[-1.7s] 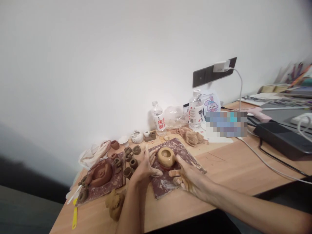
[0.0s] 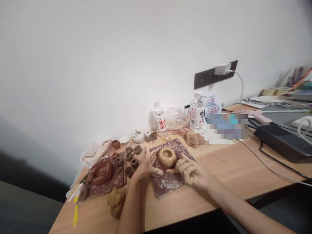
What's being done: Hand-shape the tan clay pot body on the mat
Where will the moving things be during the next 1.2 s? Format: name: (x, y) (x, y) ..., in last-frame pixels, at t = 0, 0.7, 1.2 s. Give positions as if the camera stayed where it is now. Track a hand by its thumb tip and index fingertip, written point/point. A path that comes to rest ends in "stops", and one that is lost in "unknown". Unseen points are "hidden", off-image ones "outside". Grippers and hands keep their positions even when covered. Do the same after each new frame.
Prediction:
wooden sculpting tool: (175, 171) (177, 170) (178, 157)
right hand: (179, 159)/(185, 161) (184, 159)/(191, 163) (187, 150)/(196, 152)

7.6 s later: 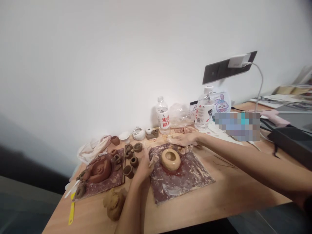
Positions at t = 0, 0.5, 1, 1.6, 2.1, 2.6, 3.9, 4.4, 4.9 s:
left hand: (158, 156)/(152, 145) (156, 153)/(148, 142) (159, 153)/(150, 141) (159, 154)/(149, 141) (159, 154)/(149, 141) (159, 153)/(151, 140) (155, 153)/(147, 142) (152, 149)/(144, 142) (152, 149)/(144, 141)
right hand: (165, 142)/(167, 144) (179, 138)/(174, 136) unknown

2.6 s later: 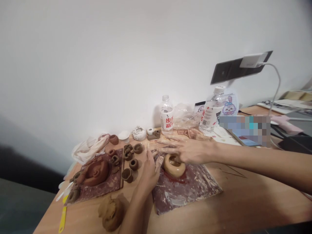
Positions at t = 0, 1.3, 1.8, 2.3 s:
left hand: (162, 157)/(152, 142) (157, 156)/(148, 143) (154, 152)/(145, 143) (154, 151)/(146, 142)

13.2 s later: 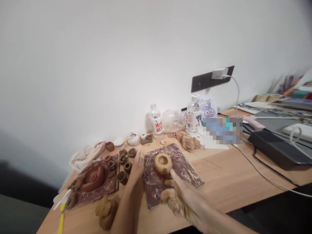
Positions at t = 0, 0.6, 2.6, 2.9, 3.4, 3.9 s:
lump of ochre clay: (106, 211) (106, 211) hidden (148, 177) (150, 181) (151, 183)
right hand: (170, 170)/(162, 181) (187, 185)/(183, 161) (188, 165)/(184, 157) (186, 162)/(181, 152) (150, 179)/(142, 164) (153, 183)/(146, 169)

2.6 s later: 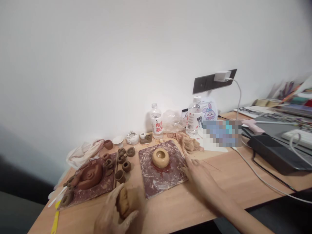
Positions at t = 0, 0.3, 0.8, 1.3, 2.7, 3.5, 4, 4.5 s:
lump of ochre clay: hidden (146, 177) (148, 181) (150, 183) (145, 147) (145, 148) (144, 149) hidden
right hand: (186, 167)/(183, 158) (185, 163)/(180, 153) (148, 179)/(141, 163) (151, 184)/(145, 169) (144, 141)/(139, 132) (163, 138)/(162, 131) (169, 149)/(163, 134) (166, 166)/(160, 135)

